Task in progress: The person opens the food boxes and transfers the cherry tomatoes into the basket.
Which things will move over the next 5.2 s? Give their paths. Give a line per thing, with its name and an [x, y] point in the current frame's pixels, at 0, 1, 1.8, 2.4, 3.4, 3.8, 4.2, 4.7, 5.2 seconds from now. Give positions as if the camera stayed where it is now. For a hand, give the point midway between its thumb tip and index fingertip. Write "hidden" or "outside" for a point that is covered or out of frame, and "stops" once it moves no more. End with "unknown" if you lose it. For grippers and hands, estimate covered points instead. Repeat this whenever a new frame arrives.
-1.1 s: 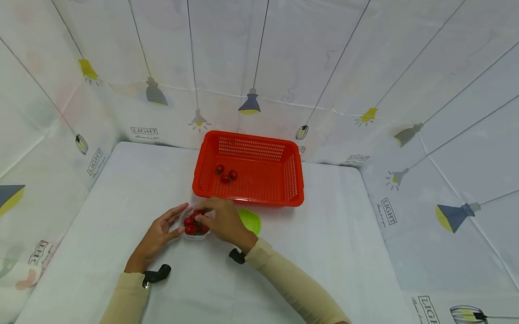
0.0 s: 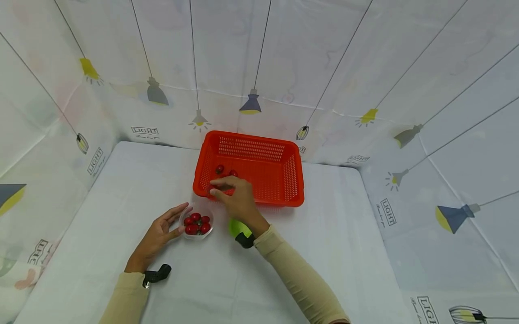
red cherry tomato: [215, 189] [225, 173] [230, 166] [229, 167] [235, 167] [241, 169] [242, 172] stops
right hand: [218, 187] [230, 171] [233, 164] [233, 165] [244, 165] [248, 166] [249, 171] [247, 173] [245, 161]

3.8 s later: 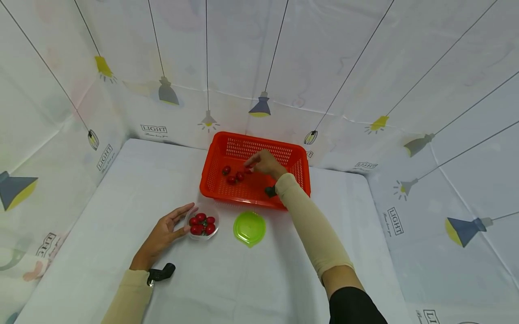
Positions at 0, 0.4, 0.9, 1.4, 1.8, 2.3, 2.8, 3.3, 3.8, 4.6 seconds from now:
right hand: [255, 169] [256, 173] [253, 175] [252, 163] [251, 153] [242, 171] [233, 194] [217, 212] [206, 223] [202, 229]

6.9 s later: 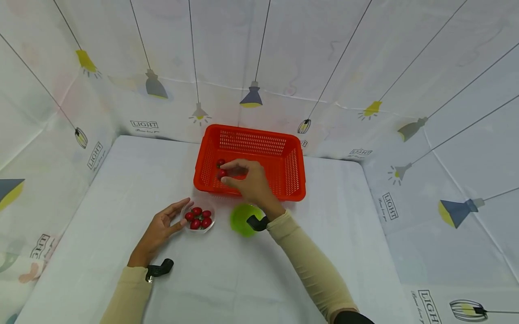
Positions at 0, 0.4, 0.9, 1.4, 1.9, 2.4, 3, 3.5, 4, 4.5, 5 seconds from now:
red cherry tomato: [221, 174] [233, 159] [239, 155] [246, 152] [249, 155] [251, 161] [250, 168] stops
right hand: [228, 174] [238, 160] [246, 154] [252, 151] [256, 153] [257, 160] [258, 166] [258, 161] [251, 152] [240, 171] [220, 195]

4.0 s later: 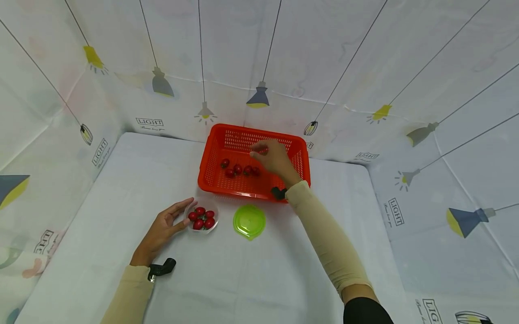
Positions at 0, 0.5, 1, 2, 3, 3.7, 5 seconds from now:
red cherry tomato: [192, 216] [192, 216] [192, 216] [192, 216] [194, 214] [201, 209] [241, 166]
right hand: [256, 153] [246, 173] [225, 196] [204, 211] [200, 213] [208, 207] [247, 165]

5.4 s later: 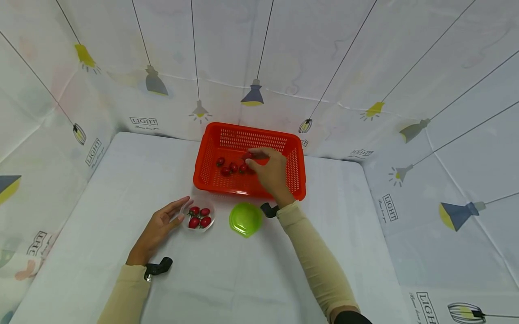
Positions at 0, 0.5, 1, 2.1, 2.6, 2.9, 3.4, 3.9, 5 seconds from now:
red cherry tomato: [247, 157] [254, 151] [257, 151] [261, 150] [261, 159] [259, 164] [258, 168] [269, 168] [269, 168]
right hand: [254, 155] [261, 151] [264, 151] [269, 148] [268, 156] [266, 162] [265, 167] [267, 162] [235, 169]

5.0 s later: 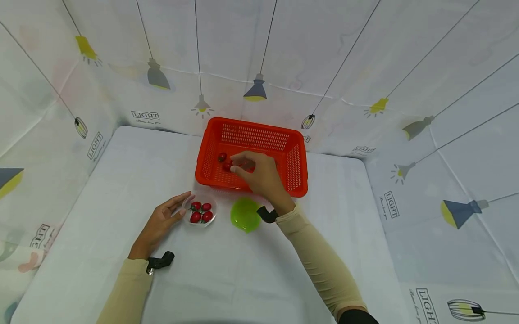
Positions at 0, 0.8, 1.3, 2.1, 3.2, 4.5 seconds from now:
red cherry tomato: [195, 205] [195, 205] [195, 205] [194, 207] [198, 203] [226, 177]
right hand: [238, 165] [215, 197] [206, 204] [198, 206] [204, 201] [232, 177]

